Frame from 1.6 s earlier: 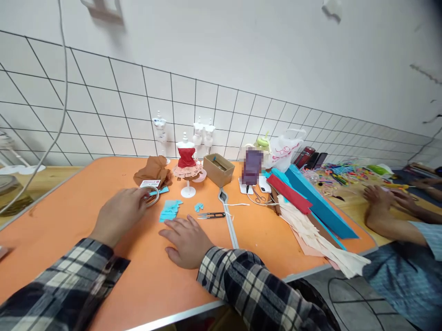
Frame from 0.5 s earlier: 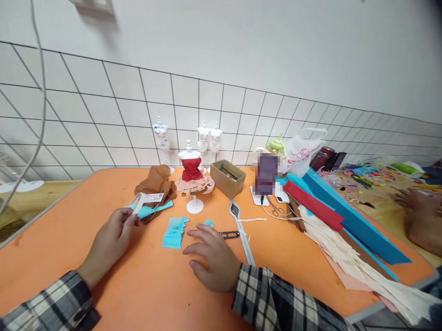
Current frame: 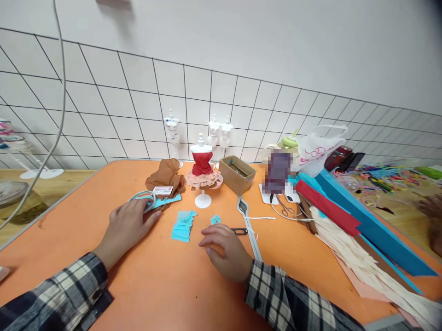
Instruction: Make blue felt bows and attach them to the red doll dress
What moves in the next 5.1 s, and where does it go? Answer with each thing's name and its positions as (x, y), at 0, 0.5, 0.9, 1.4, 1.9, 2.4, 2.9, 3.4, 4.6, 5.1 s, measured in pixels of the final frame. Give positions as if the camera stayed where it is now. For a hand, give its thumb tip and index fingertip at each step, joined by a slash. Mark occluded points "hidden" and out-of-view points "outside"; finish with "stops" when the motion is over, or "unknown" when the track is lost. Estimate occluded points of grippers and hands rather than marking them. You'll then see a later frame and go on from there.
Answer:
blue felt rectangle: (183, 227) (183, 227) (183, 227) (179, 232) (180, 262) (177, 264) (174, 267) (175, 268) (178, 259) (177, 258)
small blue felt bow: hidden hidden hidden hidden (189, 243) (189, 243) (196, 233) (196, 227) stops
left hand: (156, 211)/(152, 204) (148, 211)/(150, 202) (150, 210)/(154, 200) (173, 221)/(184, 215) (176, 228)/(164, 236) (179, 259)/(171, 245) (178, 259)/(173, 245) (187, 251)/(185, 247) (191, 237)/(189, 244) (193, 238)/(187, 246)
right hand: (209, 249)/(200, 247) (210, 253)/(199, 250) (201, 254)/(195, 251) (183, 260)/(184, 253) (186, 265)/(183, 261) (198, 247)/(199, 234) (202, 236)/(202, 236) (191, 248)/(195, 237) (200, 243)/(201, 230) (233, 237)/(232, 232)

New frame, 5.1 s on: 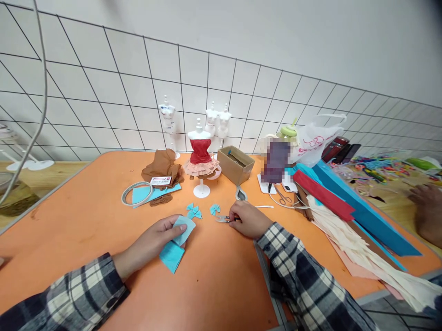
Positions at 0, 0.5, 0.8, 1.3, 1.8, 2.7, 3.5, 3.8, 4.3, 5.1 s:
black thread snips: (227, 220) (211, 222) (205, 226) (199, 235) (198, 237) stops
left hand: (192, 225)/(186, 233) (195, 224)/(188, 232) (192, 225)/(187, 236) (194, 232)/(193, 238) (197, 236)/(196, 242) (197, 236)/(197, 242) (195, 230)/(196, 236) (195, 230)/(196, 236) (196, 232)/(197, 237) (196, 235)/(197, 240)
right hand: (231, 225)/(230, 220) (210, 229)/(205, 221) (205, 232)/(203, 236) (201, 239)/(199, 247) (199, 240)/(202, 250) (199, 239)/(204, 247) (201, 237)/(202, 248) (202, 237)/(204, 248) stops

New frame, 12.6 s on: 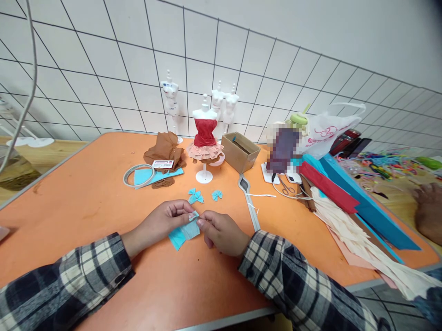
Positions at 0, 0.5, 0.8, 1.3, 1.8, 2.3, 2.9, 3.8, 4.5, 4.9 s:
blue felt rectangle: (184, 232) (184, 232) (183, 232) (182, 234) (183, 234) (184, 233) (170, 221) (170, 201) stops
black thread snips: (199, 216) (198, 215) (198, 215) (197, 216) (197, 218) (199, 215) (218, 209) (215, 213) stops
tiny blue felt sliver: hidden hidden hidden hidden hidden (203, 208) (207, 213) (203, 208) (189, 200) (187, 198)
left hand: (198, 215)/(194, 220) (197, 214)/(194, 218) (197, 214)/(194, 217) (199, 217)/(195, 220) (198, 218)/(193, 222) (198, 214)/(195, 217) (182, 210)/(181, 214) (203, 210)/(203, 209) (195, 201)/(193, 203) (193, 201)/(193, 199)
right hand: (198, 223)/(201, 233) (198, 221)/(201, 231) (198, 220)/(200, 230) (197, 221)/(201, 232) (198, 223)/(201, 233) (201, 219)/(204, 230) (219, 212)/(215, 211) (210, 206)/(206, 204) (210, 213)/(214, 210) (214, 209)/(207, 208)

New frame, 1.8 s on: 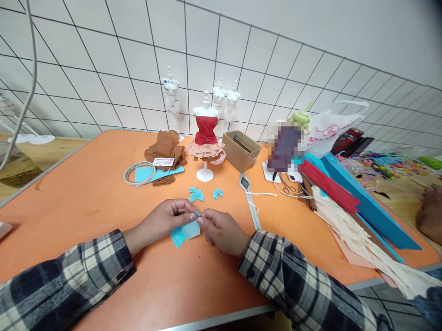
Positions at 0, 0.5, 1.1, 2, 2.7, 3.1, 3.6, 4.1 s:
blue felt rectangle: (184, 232) (185, 230) (171, 218) (171, 199) stops
black thread snips: (198, 215) (200, 213) (219, 207) (216, 210) stops
tiny blue felt sliver: hidden (204, 206) (208, 211) (204, 206) (190, 198) (188, 196) (187, 194) (190, 197)
left hand: (199, 216)/(194, 219) (199, 211)/(195, 215) (183, 207)/(182, 212) (204, 208)/(203, 207) (196, 199)/(194, 201) (194, 199)/(194, 197) (194, 196)/(192, 197) (196, 200)/(195, 200)
right hand: (198, 221)/(202, 230) (201, 217)/(205, 228) (220, 210)/(216, 209) (211, 204)/(207, 202) (211, 211)/(215, 208) (215, 207)/(208, 206) (215, 213)/(207, 211) (206, 215)/(203, 217)

